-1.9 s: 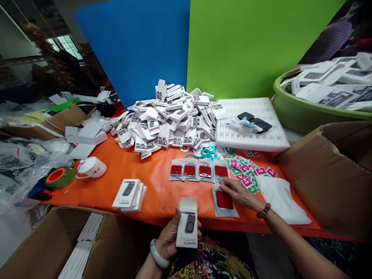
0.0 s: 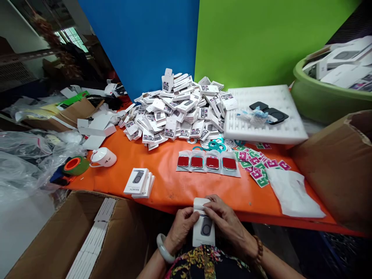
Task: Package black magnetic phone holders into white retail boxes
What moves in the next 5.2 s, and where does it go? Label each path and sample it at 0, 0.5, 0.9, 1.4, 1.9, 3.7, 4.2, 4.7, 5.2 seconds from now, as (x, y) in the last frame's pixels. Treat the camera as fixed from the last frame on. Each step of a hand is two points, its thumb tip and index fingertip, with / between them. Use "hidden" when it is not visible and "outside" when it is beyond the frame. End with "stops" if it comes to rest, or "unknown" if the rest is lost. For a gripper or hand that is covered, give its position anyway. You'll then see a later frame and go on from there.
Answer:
white retail box: (204, 227) (203, 228) (203, 229) (203, 232) (202, 229) (162, 186) stops
white retail box: hidden hidden hidden hidden hidden (170, 125) (165, 179) (174, 202) (175, 200)
left hand: (199, 213)/(203, 215) (196, 210)/(200, 215) (198, 211)/(199, 215) (197, 216)/(198, 216) (196, 209)/(197, 213) (173, 190)/(170, 178) (172, 177)/(170, 172) (162, 189)/(179, 192) (163, 188)/(178, 189)
right hand: (206, 208)/(202, 215) (207, 217)/(207, 208) (204, 212)/(207, 217) (205, 218)/(202, 219) (199, 207)/(204, 214) (168, 129)/(173, 128) (175, 193)/(168, 184) (185, 152)/(187, 153) (181, 154)/(183, 150)

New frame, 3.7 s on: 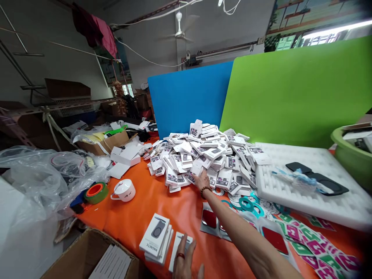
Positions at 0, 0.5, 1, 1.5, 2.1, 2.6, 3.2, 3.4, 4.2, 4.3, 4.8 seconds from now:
white retail box: (197, 169) (192, 243) outside outside outside outside outside outside outside outside outside
bagged phone holder with red pad: (209, 219) (209, 219) (209, 219) (209, 216) (236, 260) (238, 278) outside outside hidden hidden hidden
left hand: (197, 262)/(194, 240) (203, 244)/(196, 232) (189, 259)/(210, 274) (189, 258)/(207, 266) outside outside outside outside outside outside outside
right hand: (194, 174)/(199, 172) (210, 276)/(199, 255) (211, 205)/(214, 207) (211, 209)/(212, 204) (242, 251)/(234, 236) (239, 276)/(240, 271) outside outside outside outside outside

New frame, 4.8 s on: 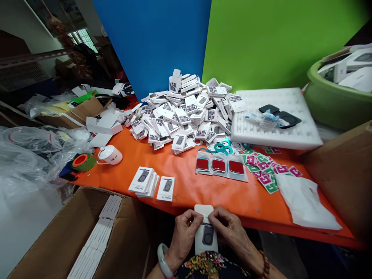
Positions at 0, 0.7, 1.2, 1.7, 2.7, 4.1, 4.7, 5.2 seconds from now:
white retail box: (206, 233) (205, 235) (205, 235) (204, 242) (164, 186) stops
white retail box: (179, 142) (179, 142) (179, 142) (179, 142) (180, 140) (186, 206) (197, 214) (200, 214)
bagged phone holder with red pad: (202, 164) (202, 164) (202, 164) (202, 164) (202, 164) (201, 165) (197, 179) (199, 189)
left hand: (202, 216)/(204, 222) (203, 219)/(202, 219) (200, 214)/(200, 217) (202, 227)/(201, 225) (170, 191)/(169, 179) (180, 191)/(194, 192) (186, 203)/(206, 199) (190, 205)/(209, 202)
right hand: (208, 215)/(213, 225) (209, 219)/(208, 223) (204, 212)/(208, 220) (205, 228)/(204, 228) (178, 134)/(180, 131) (199, 159)/(200, 156) (200, 169)/(195, 162) (199, 183)/(197, 179)

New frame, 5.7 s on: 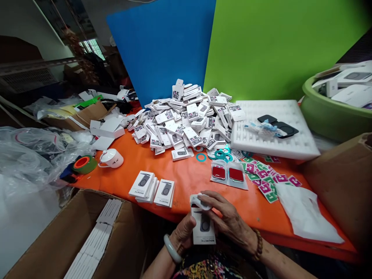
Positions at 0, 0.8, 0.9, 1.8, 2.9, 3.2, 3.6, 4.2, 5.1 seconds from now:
white retail box: (204, 229) (209, 240) (207, 238) (206, 244) (206, 242) (206, 244) (205, 244) (173, 194) (165, 189)
white retail box: (181, 153) (181, 153) (181, 153) (181, 153) (181, 153) (181, 153) (181, 153) (181, 153) (191, 173)
bagged phone holder with red pad: (201, 204) (205, 225) hidden hidden hidden hidden hidden hidden hidden
right hand: (207, 209)/(199, 200) (209, 224)/(208, 226) (211, 219)/(209, 226) (209, 228)/(209, 230) (207, 221)/(208, 228) (204, 219)/(208, 226) (205, 228)/(202, 227) (178, 178)/(177, 180) (198, 168)/(198, 167)

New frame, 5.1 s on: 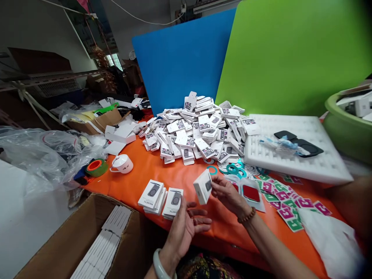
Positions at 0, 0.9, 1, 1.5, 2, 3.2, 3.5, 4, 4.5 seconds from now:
white retail box: (203, 187) (215, 220) (216, 220) (212, 219) (211, 224) (228, 252) (227, 254) (231, 257) (229, 263)
bagged phone holder with red pad: (232, 187) (232, 187) (232, 187) (232, 187) (232, 189) (231, 208) (236, 216) (229, 224) hidden
left hand: (183, 197)/(197, 203) (214, 205)/(215, 209) (213, 204)/(217, 210) (213, 208)/(216, 215) (201, 211)/(219, 222) (235, 259)/(229, 239) (234, 264)/(240, 259) (237, 268)/(242, 258) outside/(245, 261)
right hand: (211, 183)/(210, 182) (223, 240)/(220, 223) (223, 239)/(221, 226) (230, 227)/(225, 218) (233, 177)/(234, 180) (240, 202)/(236, 190) (245, 210)/(238, 197) (231, 220)/(225, 211) (232, 250)/(223, 247)

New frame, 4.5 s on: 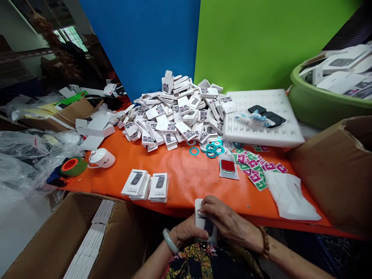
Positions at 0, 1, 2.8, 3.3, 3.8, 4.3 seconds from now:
white retail box: (205, 226) (205, 228) (203, 213) (161, 183) (157, 183) (157, 183)
white retail box: (186, 131) (186, 131) (186, 131) (184, 130) (183, 150) (190, 192)
left hand: (211, 237)/(219, 221) (200, 212)/(201, 214) (204, 224)/(196, 198) (164, 188)/(158, 174) (175, 181)/(166, 170) (193, 191)/(196, 189)
right hand: (208, 215)/(202, 214) (209, 217)/(207, 217) (203, 204)/(202, 204) (186, 137)/(189, 128) (191, 150)/(183, 154) (223, 169)/(222, 173)

